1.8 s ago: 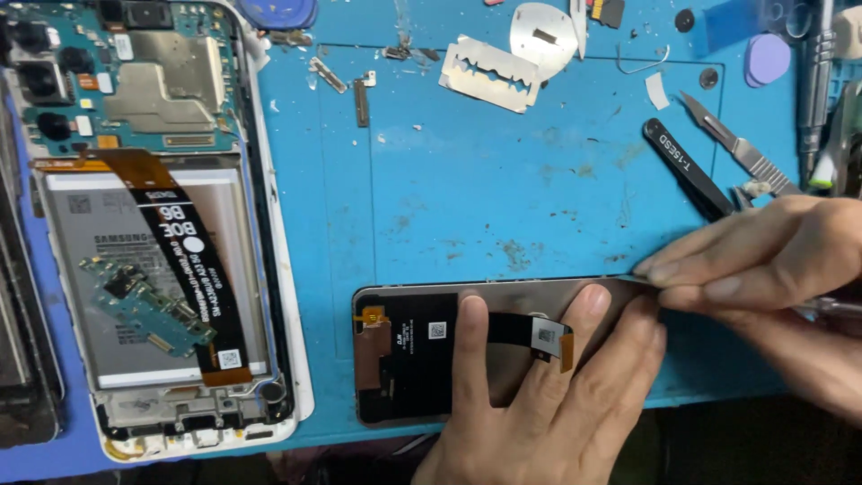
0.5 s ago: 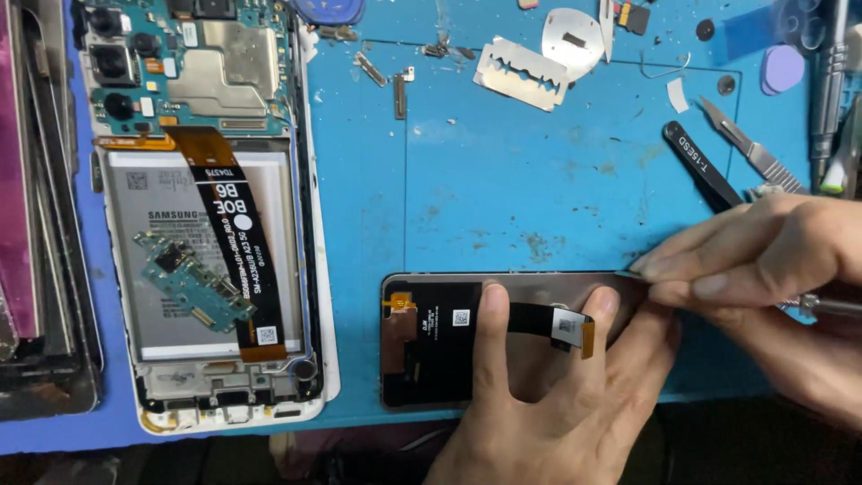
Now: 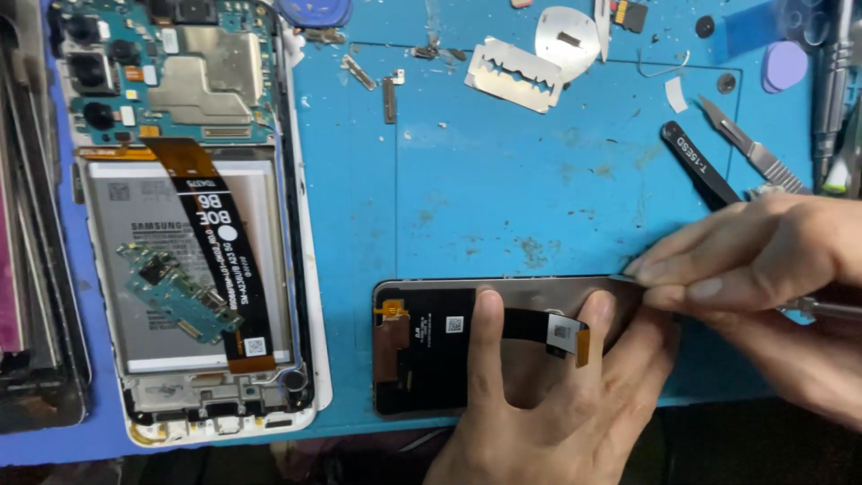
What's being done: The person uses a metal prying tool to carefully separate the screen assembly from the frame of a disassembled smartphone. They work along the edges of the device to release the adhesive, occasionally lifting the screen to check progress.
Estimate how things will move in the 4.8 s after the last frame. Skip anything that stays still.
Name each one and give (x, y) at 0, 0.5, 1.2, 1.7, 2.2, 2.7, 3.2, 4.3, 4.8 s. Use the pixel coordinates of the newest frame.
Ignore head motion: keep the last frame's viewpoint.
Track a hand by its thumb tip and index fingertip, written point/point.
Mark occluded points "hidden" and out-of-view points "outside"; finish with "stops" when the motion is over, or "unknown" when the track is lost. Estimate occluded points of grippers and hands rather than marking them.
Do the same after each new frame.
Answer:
metal craft knife with round knurled handle: (774, 302) (768, 298) (796, 304) (825, 297) (809, 292) (813, 304) (805, 312) (799, 305) (812, 325)
left hand: (641, 374)/(677, 316) (645, 364)/(675, 311) (636, 371)/(673, 325) (623, 374)/(680, 330) (623, 379)/(680, 328) (628, 365)/(677, 324) (634, 369)/(675, 328) stops
right hand: (679, 314)/(728, 305) (670, 311)/(719, 301) (709, 303)/(745, 301) (749, 292)/(768, 285) (719, 294)/(744, 310) (726, 295)/(747, 296) (714, 314)/(743, 299) (710, 305)/(717, 314) (749, 314)/(750, 341)

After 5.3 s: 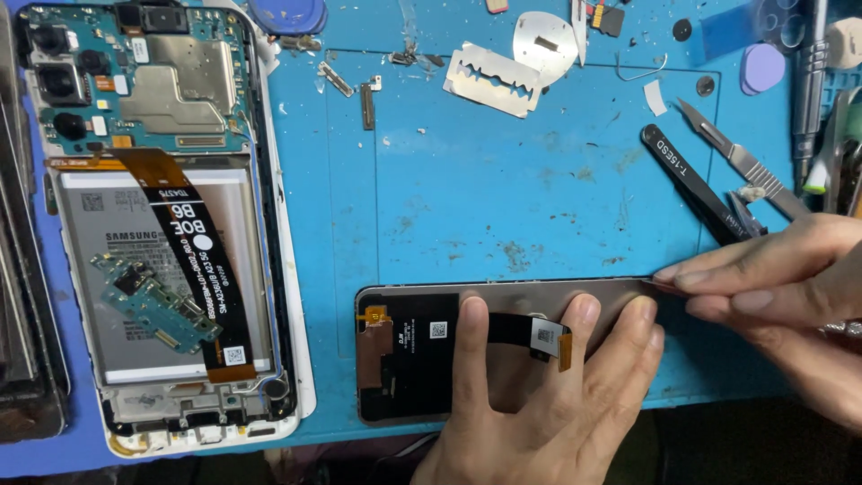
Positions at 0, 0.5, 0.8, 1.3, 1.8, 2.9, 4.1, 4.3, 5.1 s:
metal craft knife with round knurled handle: (795, 317) (789, 295) (786, 303) (769, 293) (805, 291) (789, 276) (789, 284) (787, 287) (759, 288)
left hand: (614, 372)/(663, 334) (623, 366)/(669, 326) (621, 368)/(663, 324) (627, 374)/(653, 321) (625, 366)/(667, 326) (627, 368)/(666, 327) (633, 363)/(663, 319) (631, 367)/(666, 321) (629, 369)/(663, 317)
right hand: (720, 303)/(713, 318) (694, 302)/(744, 286) (684, 298)/(740, 289) (668, 299)/(727, 286) (719, 283)/(708, 291) (689, 283)/(698, 288) (701, 285)/(747, 256) (687, 286)/(695, 286) (658, 298)/(718, 278)

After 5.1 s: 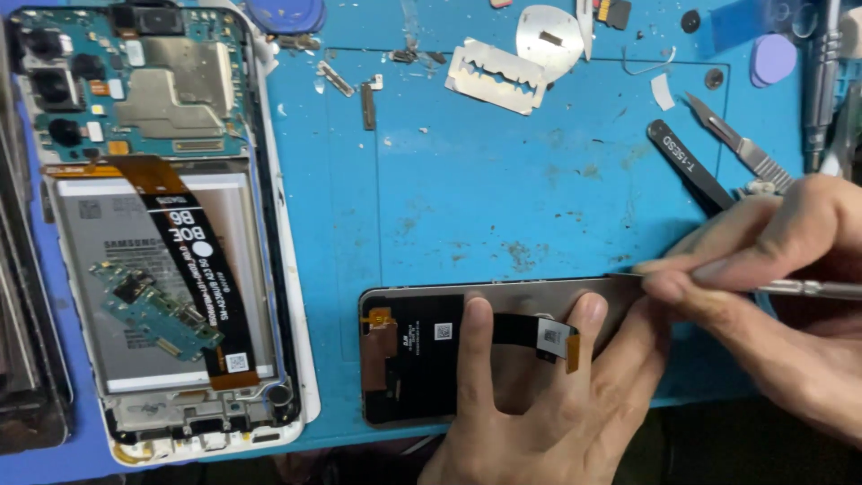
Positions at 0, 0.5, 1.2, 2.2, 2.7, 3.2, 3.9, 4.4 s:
metal craft knife with round knurled handle: (773, 286) (780, 309) (795, 299) (754, 299) (783, 296) (804, 284) (782, 291) (807, 285)
right hand: (667, 296)/(731, 275) (696, 320)/(712, 327) (717, 300)/(751, 321) (657, 306)/(707, 306) (688, 289)/(727, 289) (712, 280)/(733, 289) (688, 293)/(720, 286) (705, 280)/(686, 277)

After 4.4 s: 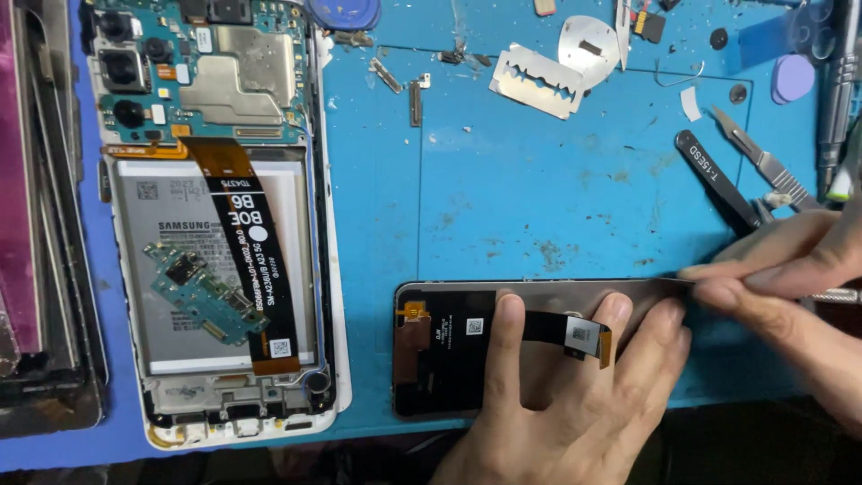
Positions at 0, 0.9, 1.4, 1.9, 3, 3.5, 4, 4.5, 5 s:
metal craft knife with round knurled handle: (811, 292) (798, 294) (801, 292) (800, 297) (781, 303) (809, 307) (778, 311) (792, 316) (767, 331)
left hand: (651, 375)/(692, 330) (654, 372)/(690, 330) (657, 378)/(695, 332) (677, 387)/(704, 335) (663, 380)/(697, 326) (663, 379)/(697, 330) (674, 390)/(711, 335) (592, 369)/(594, 373) (575, 355)/(603, 339)
right hand: (712, 287)/(694, 284) (711, 292)/(712, 300) (704, 285)/(708, 291) (703, 300)/(761, 297) (660, 314)/(721, 312) (695, 301)/(765, 304) (675, 315)/(739, 306) (700, 311)/(743, 285) (673, 321)/(671, 325)

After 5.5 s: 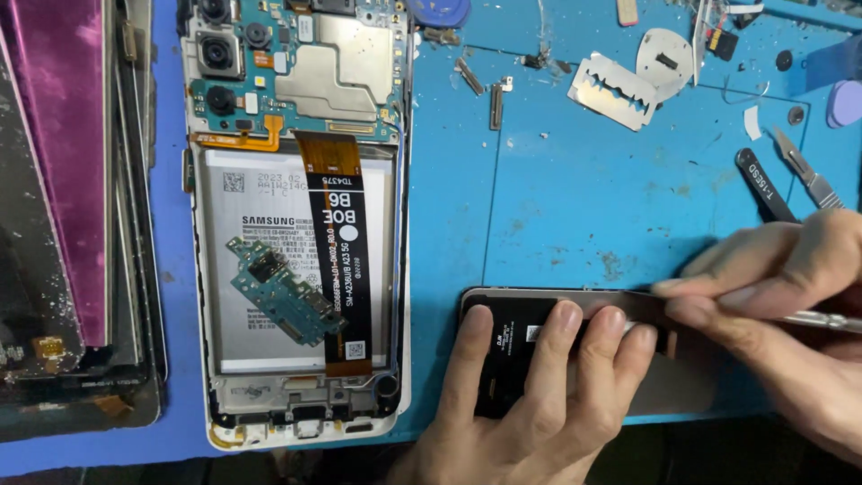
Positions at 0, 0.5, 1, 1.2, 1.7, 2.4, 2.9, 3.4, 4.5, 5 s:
metal craft knife with round knurled handle: (795, 317) (778, 312) (781, 310) (796, 313) (798, 315) (773, 314) (777, 320) (791, 312) (796, 313) (771, 315)
right hand: (699, 313)/(763, 285) (674, 311)/(745, 299) (691, 308)/(736, 283) (697, 302)/(694, 301) (707, 304)/(697, 302) (669, 312)/(735, 300) (676, 315)/(739, 306) (699, 300)/(703, 303) (701, 304)/(689, 300) (673, 314)/(735, 305)

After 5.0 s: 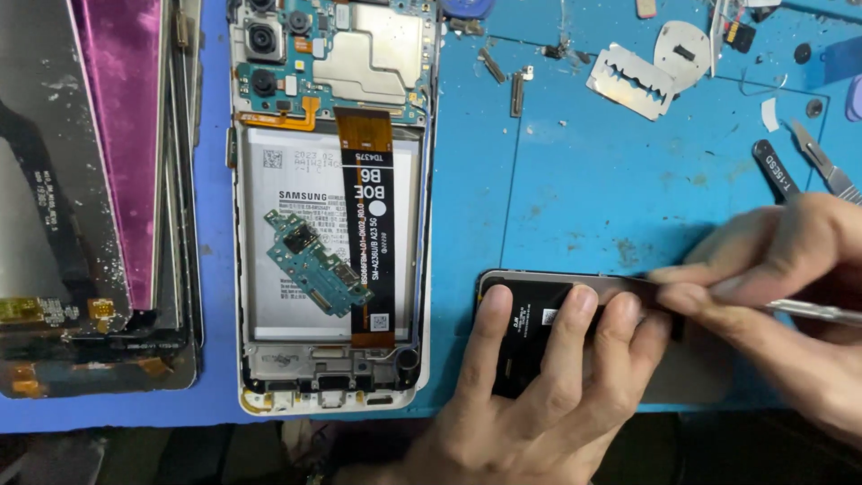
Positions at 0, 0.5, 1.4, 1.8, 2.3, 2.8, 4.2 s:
metal craft knife with round knurled handle: (784, 304) (756, 296) (753, 298) (784, 310) (773, 310) (734, 320) (856, 310)
left hand: (612, 322)/(660, 303) (614, 320)/(656, 297) (612, 324)/(652, 300) (613, 330)/(656, 307) (598, 321)/(650, 299) (603, 331)/(632, 316) (629, 324)/(673, 312)
right hand: (684, 304)/(747, 294) (651, 302)/(723, 307) (652, 307)/(713, 305) (682, 301)/(737, 291) (678, 311)/(735, 306) (633, 328)/(669, 325) outside/(826, 327)

